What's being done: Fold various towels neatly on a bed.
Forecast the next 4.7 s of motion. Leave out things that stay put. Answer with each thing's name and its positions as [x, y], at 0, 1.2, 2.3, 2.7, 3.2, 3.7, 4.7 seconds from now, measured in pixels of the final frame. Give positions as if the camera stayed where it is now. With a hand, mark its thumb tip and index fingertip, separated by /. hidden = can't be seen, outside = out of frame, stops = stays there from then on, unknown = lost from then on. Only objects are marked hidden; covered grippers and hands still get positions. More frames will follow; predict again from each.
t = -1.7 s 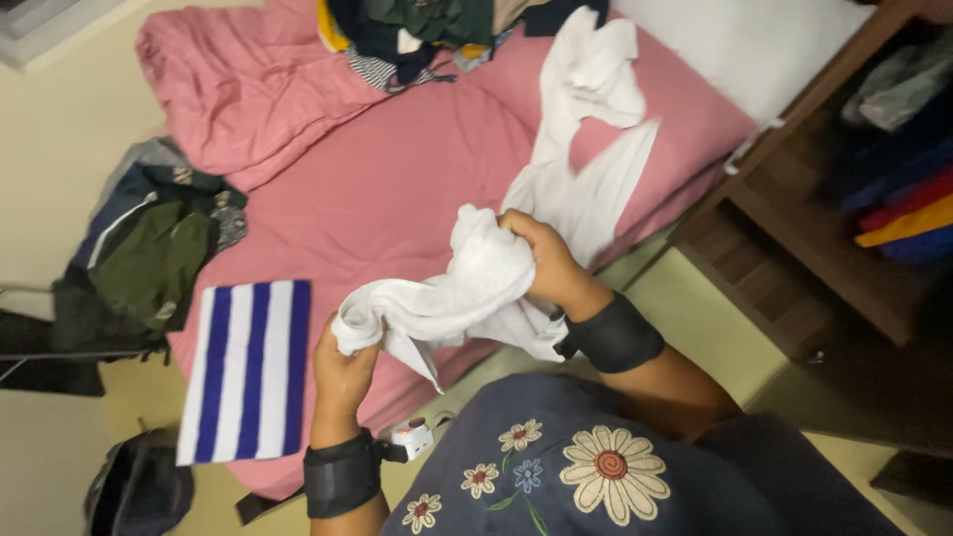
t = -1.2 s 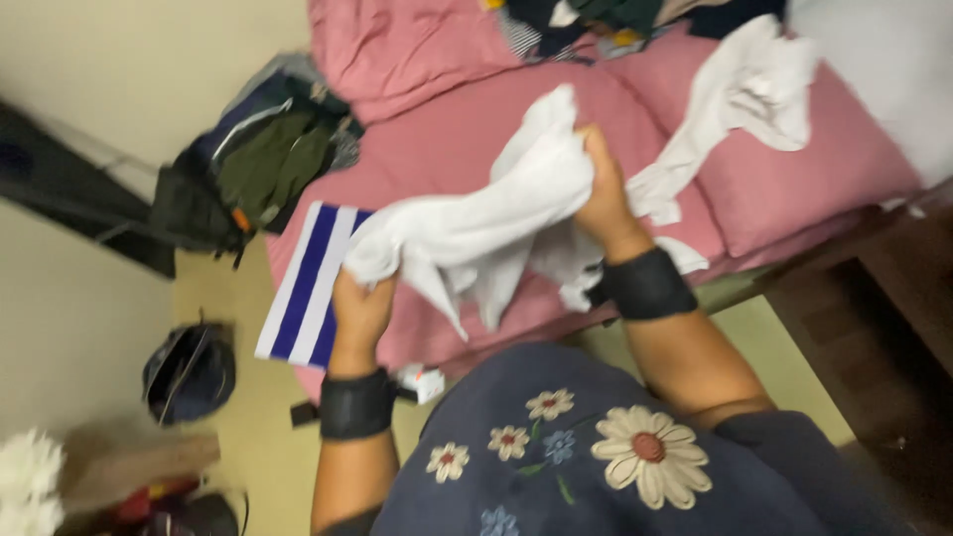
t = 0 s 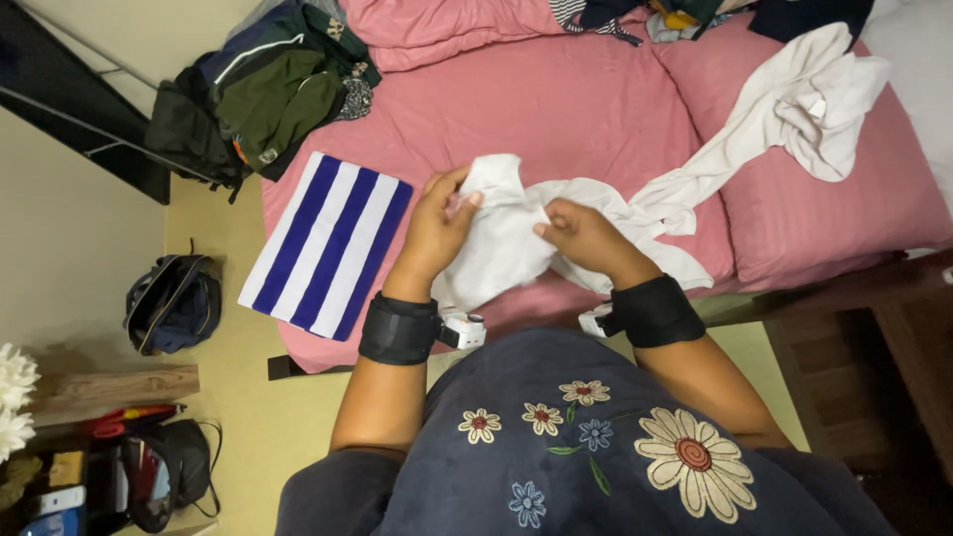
white towel: [521, 238] [571, 234] [572, 230] [571, 232] [541, 239] [573, 238] [561, 249]
left hand: [480, 194]/[479, 179] [523, 244]/[522, 241] [530, 267]/[521, 226] [546, 266]/[543, 252] [489, 223]/[484, 216] [511, 248]/[493, 212] [521, 259]/[521, 254]
right hand: [533, 237]/[536, 228] [538, 253]/[529, 244] [531, 262]/[529, 254] [549, 274]/[546, 258] [611, 238]/[612, 228] [534, 248]/[522, 225] [581, 288]/[580, 280]

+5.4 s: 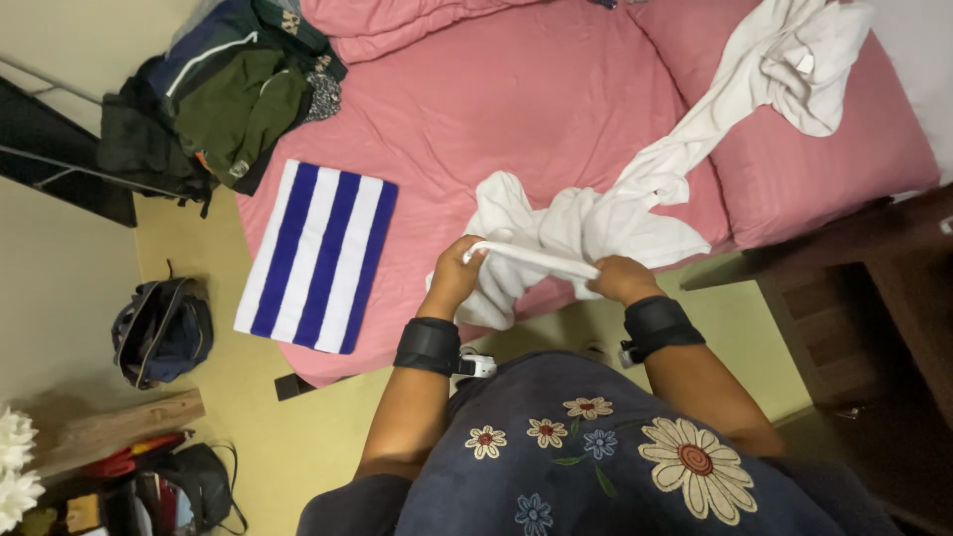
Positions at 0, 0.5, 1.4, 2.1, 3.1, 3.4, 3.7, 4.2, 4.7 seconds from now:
white towel: [543, 246] [553, 221] outside [705, 89] [648, 128] [652, 125] [650, 123] [699, 98] [659, 146]
left hand: [488, 249]/[487, 245] [472, 238]/[471, 236] outside [669, 120]/[684, 69] [574, 59]/[590, 32] [614, 81]/[628, 61] [615, 50]/[632, 24] [621, 83]/[621, 38] [622, 138]/[641, 116]
right hand: [587, 284]/[595, 273] [596, 250]/[599, 262] outside [712, 81]/[710, 62] [723, 121]/[717, 114] [639, 147]/[642, 125] [674, 144]/[670, 145] [718, 104]/[702, 98] [662, 120]/[654, 127]

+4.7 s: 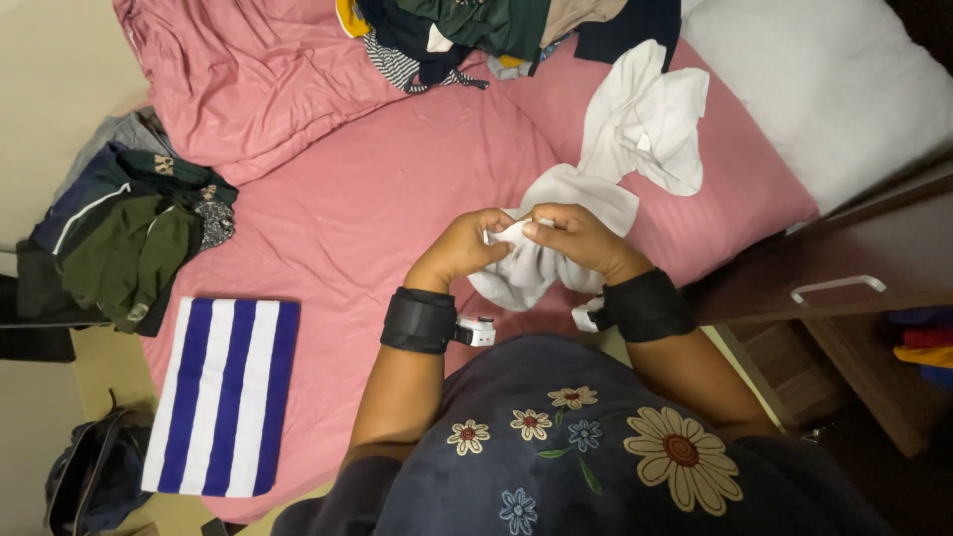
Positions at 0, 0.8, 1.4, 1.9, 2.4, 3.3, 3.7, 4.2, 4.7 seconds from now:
white towel: [539, 253] [544, 265] [546, 265] [546, 268] [550, 268] [551, 270] [554, 268] [555, 267] [522, 216]
left hand: [509, 250]/[519, 231] [521, 230]/[524, 225] [506, 236]/[502, 213] [519, 248]/[524, 241] [524, 236]/[524, 228] [535, 252]/[522, 245] [532, 234]/[523, 232] [528, 228]/[529, 217] [413, 122]/[411, 114]
right hand: [532, 235]/[529, 241] [546, 236]/[549, 200] [544, 217]/[550, 215] [546, 222]/[548, 213] [538, 231]/[531, 225] [539, 246]/[531, 233] [542, 236]/[539, 228] [543, 239]/[540, 230] [586, 241]/[593, 228]

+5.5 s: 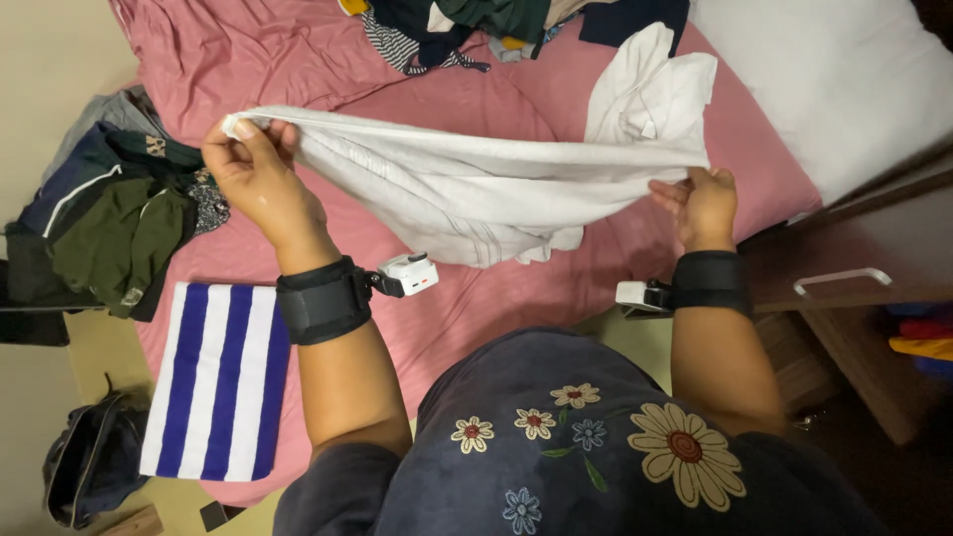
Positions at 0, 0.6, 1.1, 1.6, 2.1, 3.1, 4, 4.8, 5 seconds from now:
white towel: [476, 186] [486, 226] [498, 233] [488, 233] [475, 234] [527, 243] [530, 246] stops
left hand: [239, 124]/[240, 120] [290, 189]/[292, 190] [335, 193]/[333, 193] [273, 210]/[271, 210] [273, 205]/[270, 205] [516, 202]/[518, 187] [524, 216]/[519, 211] [525, 217]/[524, 201] [526, 216]/[530, 211]
right hand: [689, 169]/[696, 169] [659, 195]/[669, 195] [652, 188]/[664, 178] [722, 183]/[729, 178] [750, 179]/[752, 173] [524, 215]/[528, 203] [536, 207]/[535, 199] stops

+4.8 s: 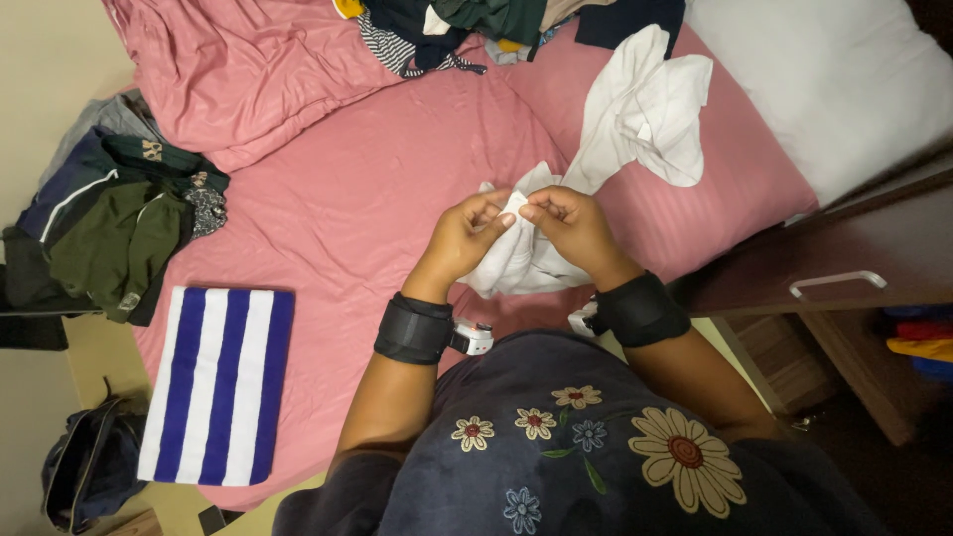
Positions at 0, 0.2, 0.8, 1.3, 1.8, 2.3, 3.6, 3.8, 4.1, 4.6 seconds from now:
white towel: [518, 250] [517, 252] [508, 245] [509, 240] [454, 304] [509, 332] [635, 388] [617, 383] [609, 377] [584, 380]
left hand: [511, 218]/[510, 201] [513, 217]/[516, 212] [511, 229]/[503, 218] [499, 268]/[486, 265] [489, 320]/[470, 296] [514, 347]/[513, 329] [541, 365]/[536, 354] [532, 374]/[520, 363] [520, 379]/[513, 371] [547, 384]/[551, 372]
right hand: [525, 211]/[522, 209] [524, 213]/[519, 205] [540, 207]/[534, 198] [548, 236]/[544, 223] [518, 315]/[515, 302] [570, 375]/[574, 371] [761, 347]/[783, 347] [738, 340]/[756, 340] [726, 328]/[739, 328] [634, 326]/[637, 321]

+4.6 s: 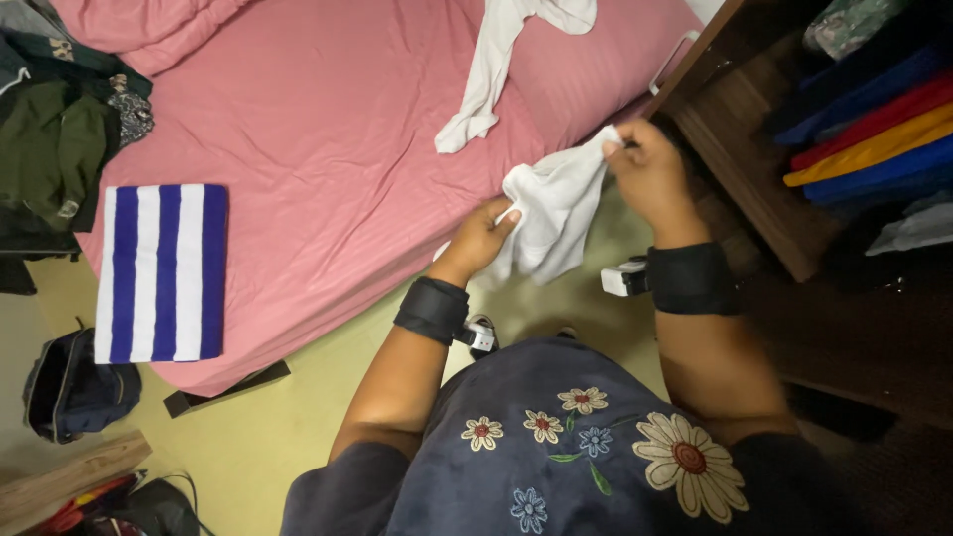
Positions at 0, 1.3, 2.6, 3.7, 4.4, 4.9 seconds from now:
white towel: [554, 208] [549, 245] [428, 223] [435, 226] [513, 236] [525, 277]
left hand: [518, 216]/[522, 208] [549, 203]/[550, 196] [411, 160]/[409, 156] [264, 141]/[278, 155] [432, 200]/[433, 208] [508, 226]/[491, 237]
right hand: [607, 145]/[610, 142] [558, 235]/[551, 218] [569, 259]/[575, 256] [635, 241]/[642, 232] [601, 230]/[604, 209] [531, 250]/[514, 232]

